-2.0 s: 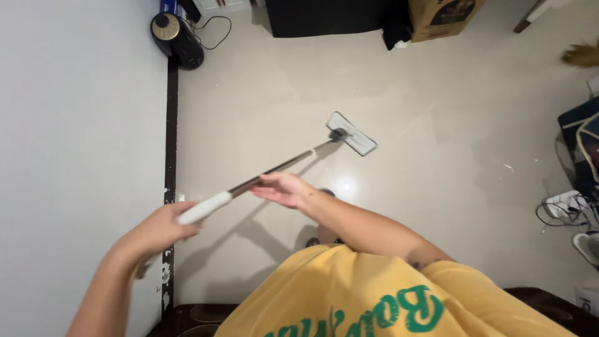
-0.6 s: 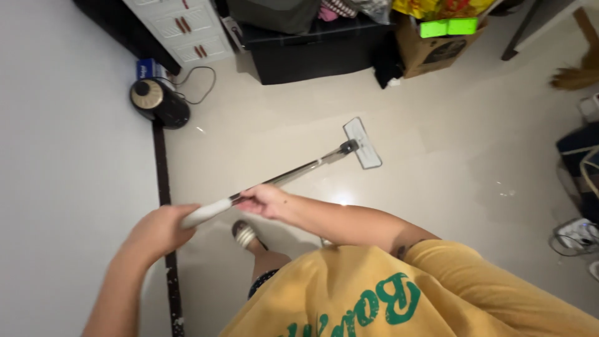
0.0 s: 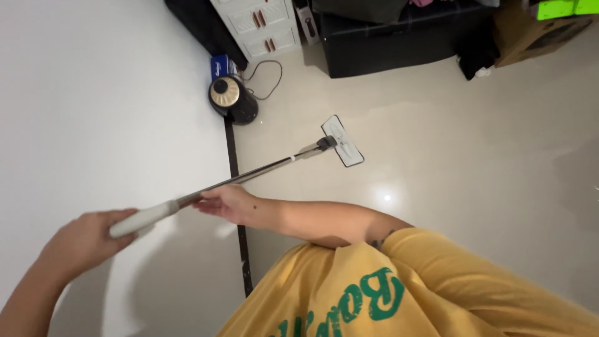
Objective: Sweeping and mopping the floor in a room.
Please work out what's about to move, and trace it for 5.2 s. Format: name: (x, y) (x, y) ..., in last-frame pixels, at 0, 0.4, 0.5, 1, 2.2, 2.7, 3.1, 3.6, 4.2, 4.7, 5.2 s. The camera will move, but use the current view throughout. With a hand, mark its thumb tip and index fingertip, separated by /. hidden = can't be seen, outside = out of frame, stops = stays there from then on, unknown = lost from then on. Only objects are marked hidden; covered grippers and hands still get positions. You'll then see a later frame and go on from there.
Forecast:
flat mop with metal pole and white grip: (262, 169) (272, 122) (281, 107) (318, 31) outside (494, 7) (589, 3) outside outside outside outside
left hand: (133, 239)/(134, 217) (163, 152)/(171, 138) (174, 128)/(181, 113) (222, 11)/(235, 4) outside outside (530, 18)/(527, 19) outside outside (587, 9)/(568, 28) outside
right hand: (204, 194)/(198, 197) (232, 128)/(228, 132) (241, 110)/(237, 115) (281, 33)/(281, 36) (408, 11)/(407, 12) (458, 17)/(453, 17) (541, 20)/(534, 24) outside outside outside outside

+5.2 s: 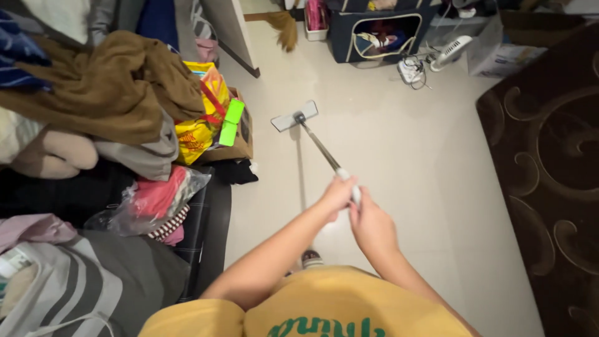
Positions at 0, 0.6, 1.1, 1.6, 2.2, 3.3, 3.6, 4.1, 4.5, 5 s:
flat mop with metal pole and white grip: (324, 150) (299, 82) (334, 76) (337, 49) (380, 34) outside outside outside outside outside
left hand: (354, 176)/(356, 181) (319, 110)/(326, 115) (393, 106)/(392, 117) (377, 77)/(376, 81) (434, 53)/(436, 58) outside outside outside/(331, 1) outside outside
right hand: (354, 204)/(361, 188) (318, 121)/(324, 109) (380, 110)/(392, 102) (373, 78)/(379, 72) (443, 46)/(444, 40) outside outside outside outside outside

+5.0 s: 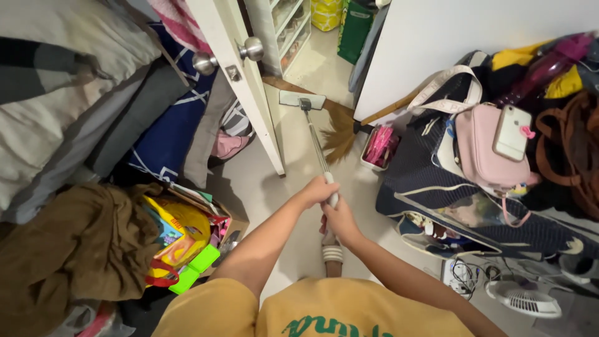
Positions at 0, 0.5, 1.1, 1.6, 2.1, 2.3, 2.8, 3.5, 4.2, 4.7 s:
flat mop with metal pole and white grip: (318, 150) (321, 130) (330, 136) (326, 146) (326, 159) (326, 167) (329, 184) (324, 204) (315, 159) (322, 155)
left hand: (337, 186)/(335, 191) (338, 160)/(338, 166) (348, 179)/(347, 183) (343, 176)/(344, 181) (348, 191)/(349, 200) (350, 200)/(354, 207) (359, 224)/(361, 231) (357, 248)/(362, 257) (329, 198)/(336, 204) (309, 196)/(317, 197)
right hand: (322, 202)/(325, 201) (325, 175)/(328, 166) (336, 193)/(337, 182) (332, 192)/(333, 182) (336, 208)/(336, 201) (338, 221)/(338, 211) (350, 252)/(346, 235) (345, 272)/(345, 252) (326, 202)/(326, 193) (349, 205)/(349, 182)

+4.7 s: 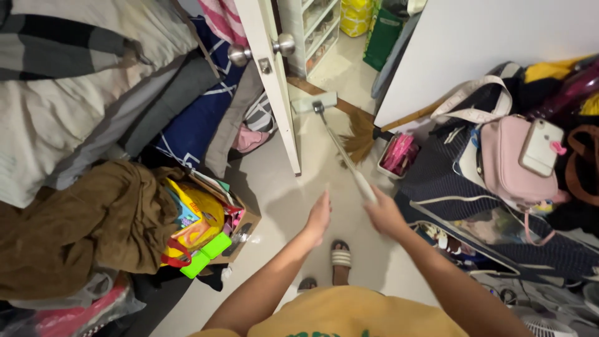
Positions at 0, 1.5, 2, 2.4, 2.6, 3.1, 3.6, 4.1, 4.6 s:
flat mop with metal pole and white grip: (343, 152) (373, 203) (321, 146) (320, 137) (333, 172) (330, 186) (344, 265) (335, 262) outside
left hand: (326, 191)/(333, 194) (339, 204)/(344, 210) (344, 182)/(351, 185) (321, 194)/(327, 197) (323, 198)/(329, 201) (327, 216)/(333, 218) (332, 244)/(338, 246) (352, 308)/(366, 295) outside
right hand: (366, 204)/(367, 181) (471, 292)/(449, 246) (358, 193)/(349, 171) (363, 188)/(348, 171) (382, 235)/(371, 208) (357, 246)/(358, 221) outside/(386, 329) outside/(367, 321) outside

